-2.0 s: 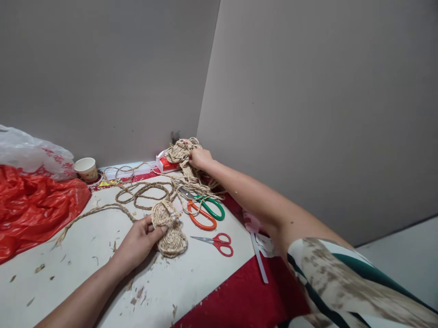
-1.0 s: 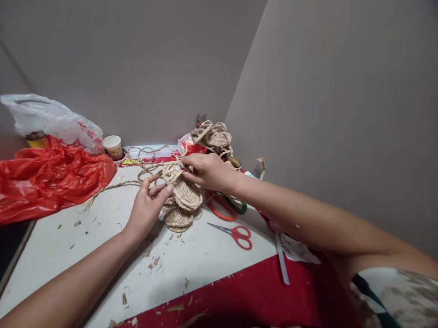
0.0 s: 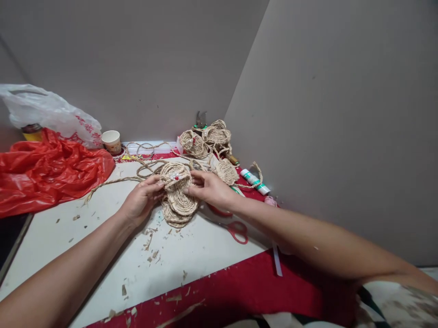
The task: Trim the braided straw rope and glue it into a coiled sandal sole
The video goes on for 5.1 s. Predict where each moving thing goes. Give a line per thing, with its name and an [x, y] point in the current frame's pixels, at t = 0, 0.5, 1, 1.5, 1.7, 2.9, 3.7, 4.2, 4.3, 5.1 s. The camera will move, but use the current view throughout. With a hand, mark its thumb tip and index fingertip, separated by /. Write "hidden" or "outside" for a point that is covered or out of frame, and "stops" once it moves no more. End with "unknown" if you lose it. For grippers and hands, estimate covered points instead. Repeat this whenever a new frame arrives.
woven straw sandal: [177, 218] [177, 218] [177, 218] [177, 218] [177, 218] hidden hidden [183, 212] [183, 211] [179, 203]
woven straw sandal with red bead: [179, 189] [183, 176] [179, 175] [179, 182] [181, 186] [182, 186] [189, 185] [238, 150] stops
woven straw sandal with white trim: [227, 171] [227, 171] [227, 171] [227, 171] [227, 171] [227, 171] [227, 171] [227, 171] [224, 173] [247, 153]
left hand: [167, 185]/[168, 180] [181, 198]/[176, 173] [175, 189]/[178, 180] [169, 186]/[175, 178] [173, 192]/[175, 183] [189, 203]/[177, 176] [190, 209]/[183, 191] [187, 202]/[185, 187] [187, 204]/[188, 193] [183, 207]/[188, 202]

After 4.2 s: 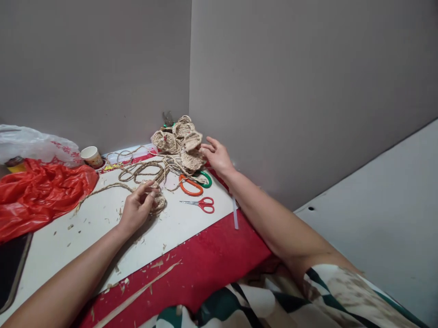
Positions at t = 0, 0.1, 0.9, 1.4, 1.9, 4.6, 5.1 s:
woven straw sandal: [155, 200] [155, 200] [152, 195] [152, 195] [150, 208] [154, 198] [153, 199]
woven straw sandal with white trim: [192, 161] [188, 163] [200, 143] [203, 136] [158, 169] [211, 164] [211, 164]
left hand: [157, 192]/[157, 182] [158, 194]/[160, 186] [157, 197]/[163, 193] [158, 199]/[163, 194] [143, 183]/[150, 179] [150, 192]/[155, 193] [144, 185]/[149, 185]
right hand: [198, 148]/[201, 135] [191, 158]/[194, 143] [216, 139]/[214, 142] [219, 136]/[220, 137] [175, 179]/[178, 166] unknown

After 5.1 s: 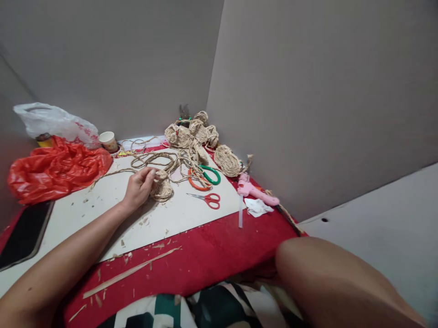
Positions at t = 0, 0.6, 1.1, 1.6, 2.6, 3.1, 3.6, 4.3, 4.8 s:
woven straw sandal: [160, 186] [162, 195] [134, 171] [153, 185] [201, 135] [201, 135] hidden hidden hidden
long braided straw rope: [151, 162] [151, 162] [151, 162] [151, 162] [146, 162] [145, 164] [123, 159] [134, 162] [151, 162]
tangled bundle of pale straw rope: [192, 164] [192, 164] [192, 164] [192, 164] [185, 160] [189, 163] [191, 155] [195, 144] [198, 129]
left hand: [154, 172]/[158, 173] [165, 186]/[163, 177] [136, 163]/[128, 153] [156, 176]/[151, 163] [151, 191]/[152, 186] [144, 183]/[142, 185] [95, 149]/[95, 156] [148, 175]/[148, 168] [161, 160]/[159, 154]

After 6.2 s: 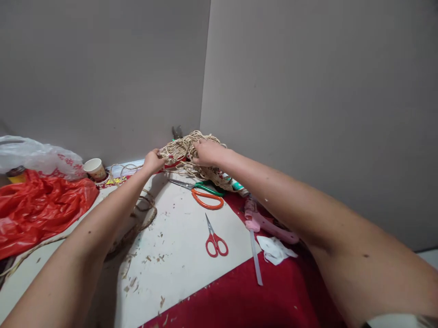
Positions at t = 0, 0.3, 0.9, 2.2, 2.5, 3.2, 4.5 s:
long braided straw rope: [142, 211] [142, 211] [102, 238] [75, 237] outside [73, 259] [62, 258]
tangled bundle of pale straw rope: [196, 150] [191, 147] [189, 161] stops
right hand: [193, 160]/[194, 147] [173, 168]/[176, 164] [150, 216]/[150, 218] unknown

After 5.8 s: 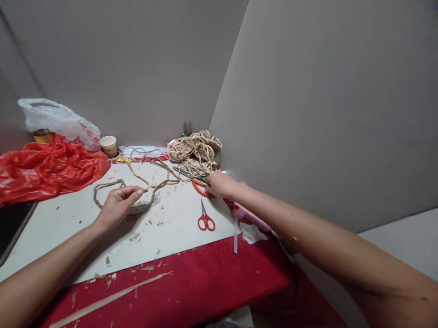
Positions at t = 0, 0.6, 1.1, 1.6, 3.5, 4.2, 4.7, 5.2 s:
long braided straw rope: [149, 185] [146, 186] [147, 187] [145, 185] outside [124, 193] [113, 165] [105, 172]
large orange and green scissors: [200, 183] [198, 185] [220, 197] [219, 201] [214, 185] stops
left hand: [145, 192]/[146, 195] [144, 188]/[144, 190] [139, 186]/[142, 187] [105, 177]/[109, 166] unknown
right hand: [198, 186]/[200, 184] [204, 190]/[206, 185] [229, 203]/[232, 202] [217, 205]/[228, 209] [198, 99]/[206, 114] [158, 153]/[164, 160] [181, 185]/[178, 193] [172, 186]/[165, 194]

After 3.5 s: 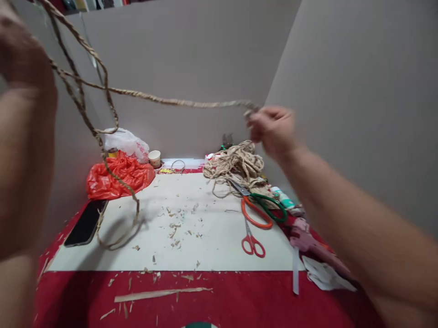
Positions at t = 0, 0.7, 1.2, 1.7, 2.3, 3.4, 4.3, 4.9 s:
long braided straw rope: [109, 91] [172, 199] [164, 175] [160, 181] [163, 188] stops
right hand: [243, 114]/[253, 127] [202, 166]/[207, 173] [224, 197]/[221, 205] [215, 198]/[207, 204] [216, 205]/[212, 207] [215, 200]/[216, 206] [216, 198]/[215, 207] [213, 203]/[215, 208]

